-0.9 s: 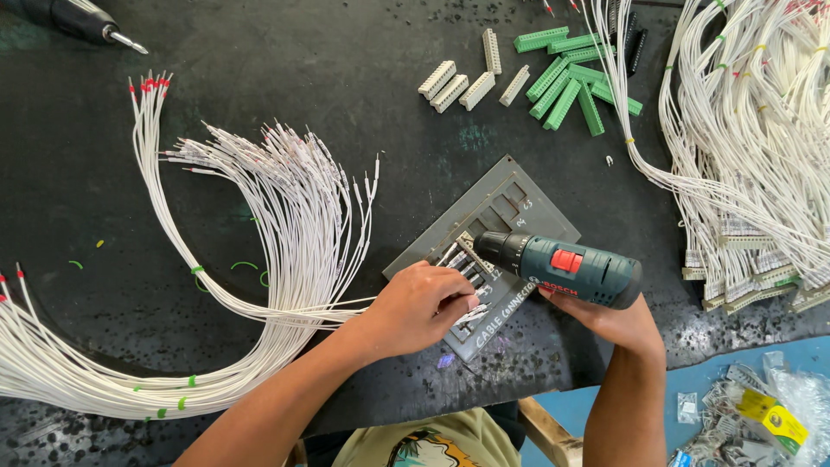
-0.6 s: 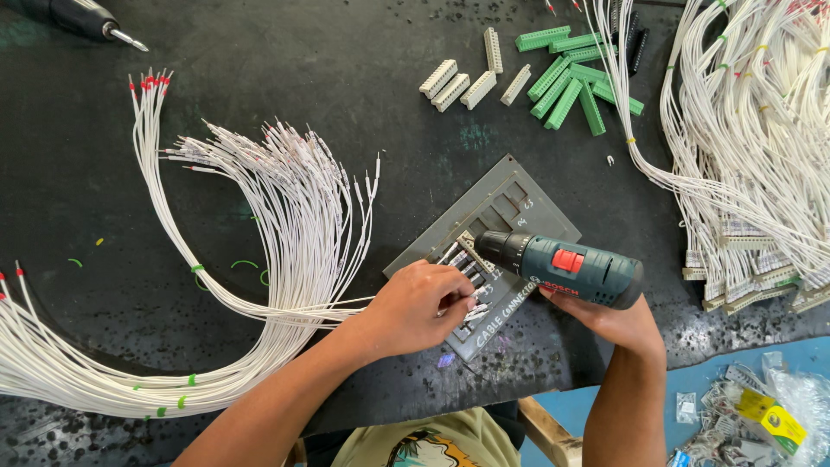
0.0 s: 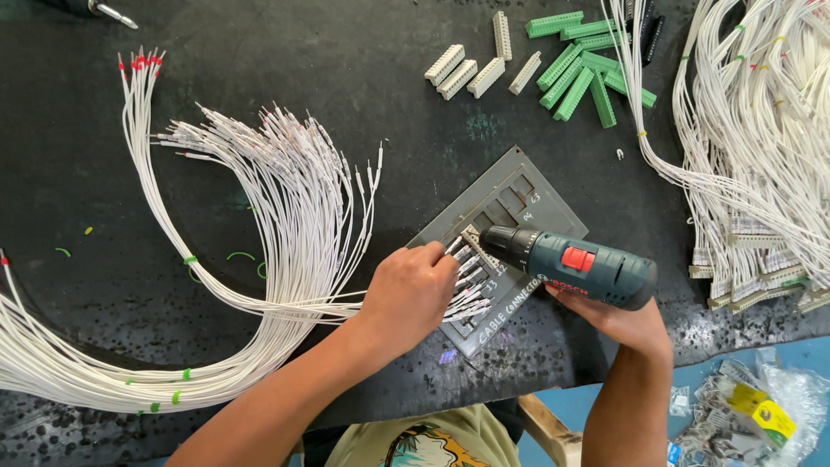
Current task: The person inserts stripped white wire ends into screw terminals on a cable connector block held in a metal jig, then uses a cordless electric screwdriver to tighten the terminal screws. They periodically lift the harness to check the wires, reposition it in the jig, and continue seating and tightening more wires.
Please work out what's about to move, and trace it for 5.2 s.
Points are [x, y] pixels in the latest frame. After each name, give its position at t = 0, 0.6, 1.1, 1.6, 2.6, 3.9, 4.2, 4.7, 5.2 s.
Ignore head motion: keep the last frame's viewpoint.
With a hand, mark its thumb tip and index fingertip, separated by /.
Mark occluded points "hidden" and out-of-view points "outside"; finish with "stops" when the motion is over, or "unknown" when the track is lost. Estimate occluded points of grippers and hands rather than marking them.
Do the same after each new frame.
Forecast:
teal Bosch cordless screwdriver: [577, 267] [583, 268] [592, 277] [575, 261] [575, 261] [575, 261] [571, 261] [690, 304] [612, 299]
left hand: [451, 280]/[441, 283] [452, 281]/[448, 282] [462, 284]/[463, 275] [453, 276]/[454, 272] [459, 285]/[448, 284] [453, 279]/[446, 274] [453, 278]/[447, 274] [453, 271]/[443, 272] [449, 278]/[447, 279]
right hand: [554, 292]/[560, 269] [560, 294]/[562, 274] [566, 299]/[572, 273] [583, 293]/[602, 258] [474, 277]/[469, 274] [580, 285]/[585, 234] [587, 297]/[604, 234] [626, 319]/[622, 303] [580, 328]/[583, 318]

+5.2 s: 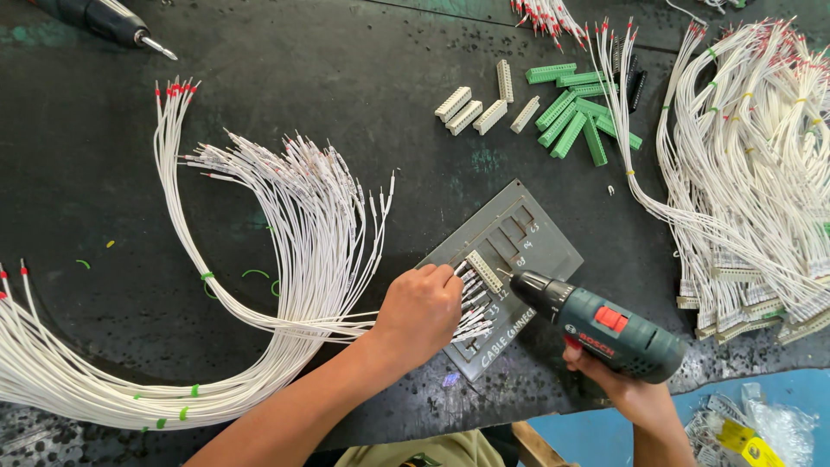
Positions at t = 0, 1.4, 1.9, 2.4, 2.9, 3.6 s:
teal Bosch cordless screwdriver: [604, 327] [580, 301] [579, 292] [566, 294] [564, 299] [551, 291]
right hand: [574, 355]/[577, 345] [584, 343]/[578, 321] [575, 331]/[571, 307] [606, 327]/[574, 278] [609, 326]/[579, 285] [586, 325]/[571, 291]

